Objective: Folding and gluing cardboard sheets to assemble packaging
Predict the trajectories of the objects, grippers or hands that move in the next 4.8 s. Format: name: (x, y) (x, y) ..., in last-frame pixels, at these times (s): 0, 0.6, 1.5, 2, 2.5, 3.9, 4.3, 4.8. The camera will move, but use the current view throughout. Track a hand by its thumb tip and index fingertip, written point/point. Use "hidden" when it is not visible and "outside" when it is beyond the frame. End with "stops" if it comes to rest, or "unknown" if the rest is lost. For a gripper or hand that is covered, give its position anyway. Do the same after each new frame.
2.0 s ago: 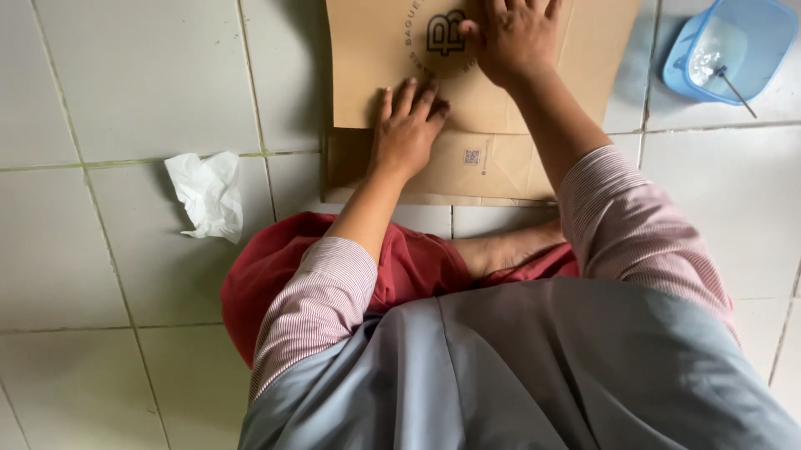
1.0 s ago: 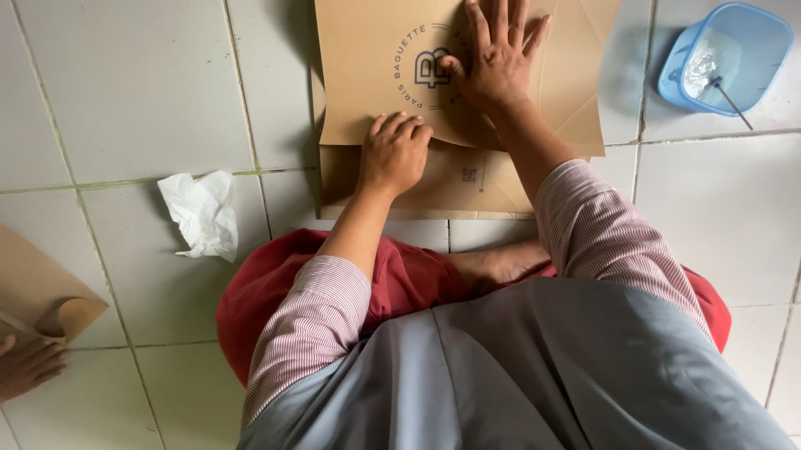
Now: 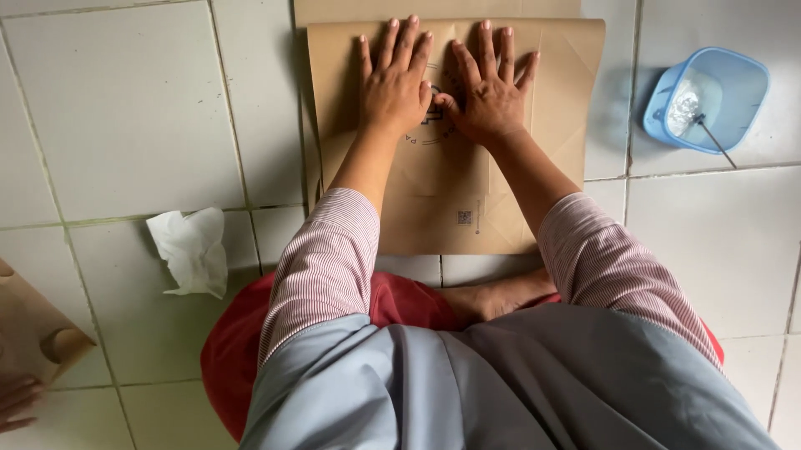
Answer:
left hand: (428, 82)/(431, 34) (424, 85)/(427, 37) (409, 67)/(360, 16) (407, 67)/(365, 14) (403, 70)/(366, 13) (394, 88)/(394, 79) (414, 137)/(397, 107) (406, 150)/(383, 118)
right hand: (431, 96)/(456, 40) (439, 91)/(469, 34) (440, 80)/(472, 28) (448, 67)/(492, 19) (513, 44)/(547, 21) (416, 155)/(434, 105) (421, 154)/(441, 102) (424, 159)/(431, 117)

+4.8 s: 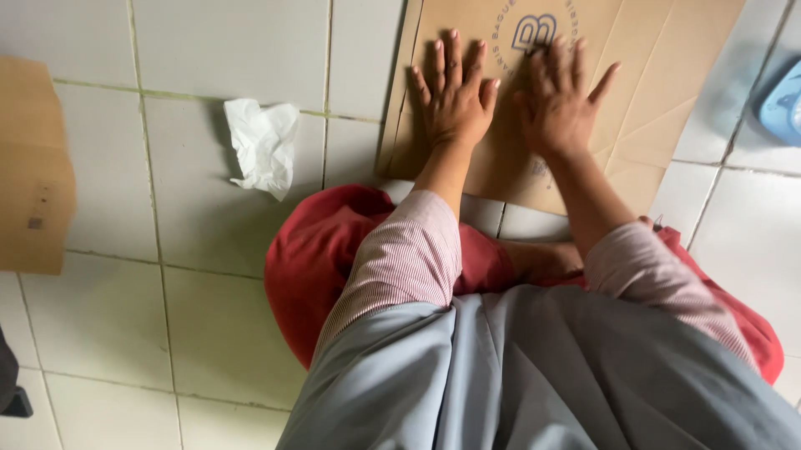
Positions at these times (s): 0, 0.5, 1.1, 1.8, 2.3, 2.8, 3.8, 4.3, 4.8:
brown paper bag sheet with printed logo: (557, 72) (557, 73) (546, 101) hidden hidden (500, 152) (546, 72) (554, 79) (549, 99)
left hand: (494, 83)/(482, 41) (483, 87)/(472, 43) (438, 151)/(403, 125) unknown
right hand: (516, 93)/(535, 49) (502, 100)/(522, 55) (511, 150)/(521, 119) unknown

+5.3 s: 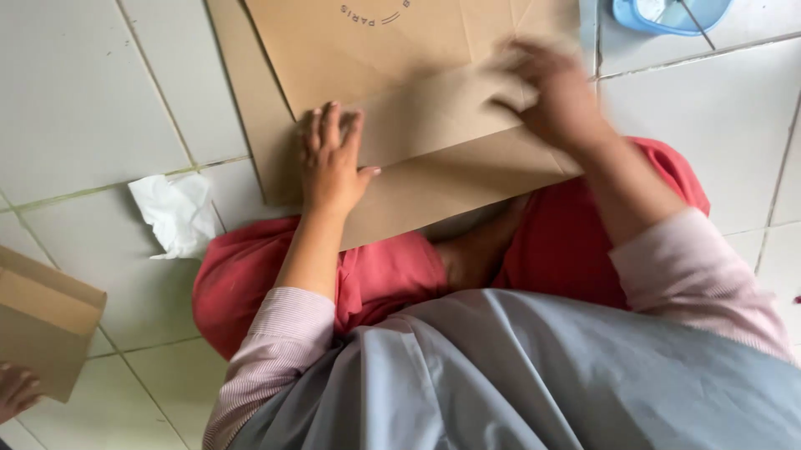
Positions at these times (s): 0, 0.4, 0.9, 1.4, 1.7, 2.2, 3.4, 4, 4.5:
brown paper bag sheet with printed logo: (432, 69) (422, 61) (435, 54) (448, 71) (444, 66) (439, 65) (428, 75) (419, 80) (428, 77)
thin glue applicator stick: (697, 24) (697, 24) (678, 6) (477, 71) (356, 110) (355, 108) (331, 115) stops
left hand: (376, 171)/(359, 114) (370, 163)/(343, 112) (380, 160)/(346, 109) (376, 170)/(335, 116) (379, 165)/(330, 113) (385, 159)/(332, 110) (359, 148)/(316, 114) (329, 133)/(314, 115) (366, 149)/(318, 115)
right hand: (487, 102)/(489, 75) (701, 34)/(716, 22) (698, 16)/(687, 14) unknown

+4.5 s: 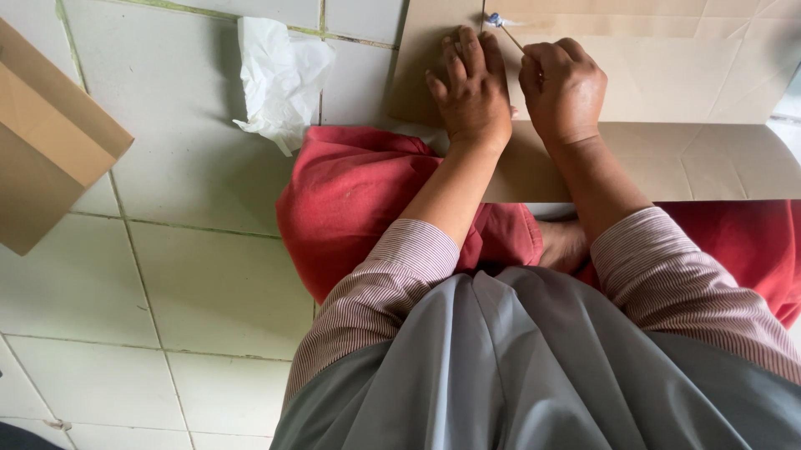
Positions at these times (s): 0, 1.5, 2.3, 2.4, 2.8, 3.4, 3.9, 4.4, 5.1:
thin glue applicator stick: (516, 44) (569, 56) (551, 54) (529, 56) (515, 46) (524, 28) (525, 21) (515, 24) (531, 33)
left hand: (504, 97)/(484, 35) (483, 72)/(481, 39) (492, 88)/(480, 39) (506, 112)/(481, 40) (500, 99)/(480, 40) (481, 54)/(478, 2) (474, 52)/(483, 0) (475, 53)/(481, 4) (476, 52)/outside
right hand: (531, 55)/(527, 57) (581, 74)/(576, 70) (563, 73)/(558, 67) (544, 68)/(540, 63) (533, 51)/(530, 54) (553, 39)/(542, 39) (550, 27)/(540, 32) (539, 28)/(532, 37) (550, 52)/(546, 50)

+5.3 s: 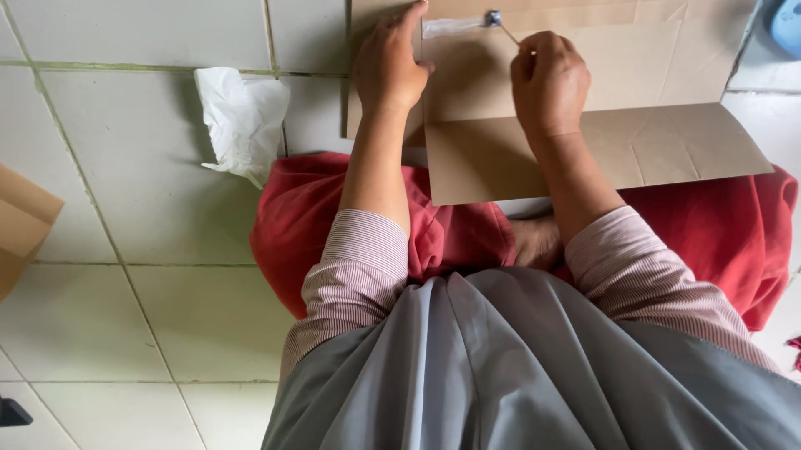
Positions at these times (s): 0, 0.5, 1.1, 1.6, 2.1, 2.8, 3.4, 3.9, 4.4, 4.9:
brown paper bag sheet with printed logo: (586, 37) (584, 38) (583, 38) (583, 38) (579, 43) (581, 45) (579, 39) (571, 43) (571, 45) (574, 51)
thin glue applicator stick: (514, 40) (533, 44) (479, 48) (487, 43) (608, 43) (502, 47) (554, 39) hidden hidden hidden
right hand: (530, 55)/(526, 52) (549, 58)/(545, 55) (491, 63)/(490, 62) (508, 56)/(499, 56) (618, 64)/(611, 60) (515, 63)/(513, 60) (569, 57)/(568, 50) outside unknown

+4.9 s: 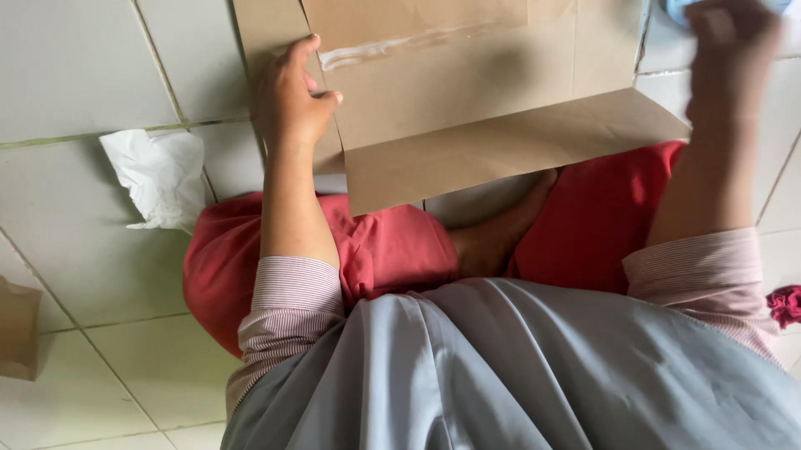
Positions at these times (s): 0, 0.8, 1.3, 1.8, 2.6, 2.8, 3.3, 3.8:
brown paper bag sheet with printed logo: (482, 53) (480, 45) (479, 45) (469, 42) (466, 43) (466, 44) (471, 42) (473, 51)
thin glue applicator stick: hidden (556, 15) (487, 30) (502, 22) (452, 28) (454, 27) (465, 31) hidden
right hand: (702, 12)/(713, 18) (579, 24)/(572, 24) (511, 34)/(510, 36) (523, 23)/(522, 31) (469, 22)/(474, 33) (472, 23)/(480, 35) (486, 37)/(483, 39) (765, 12)/(761, 29)

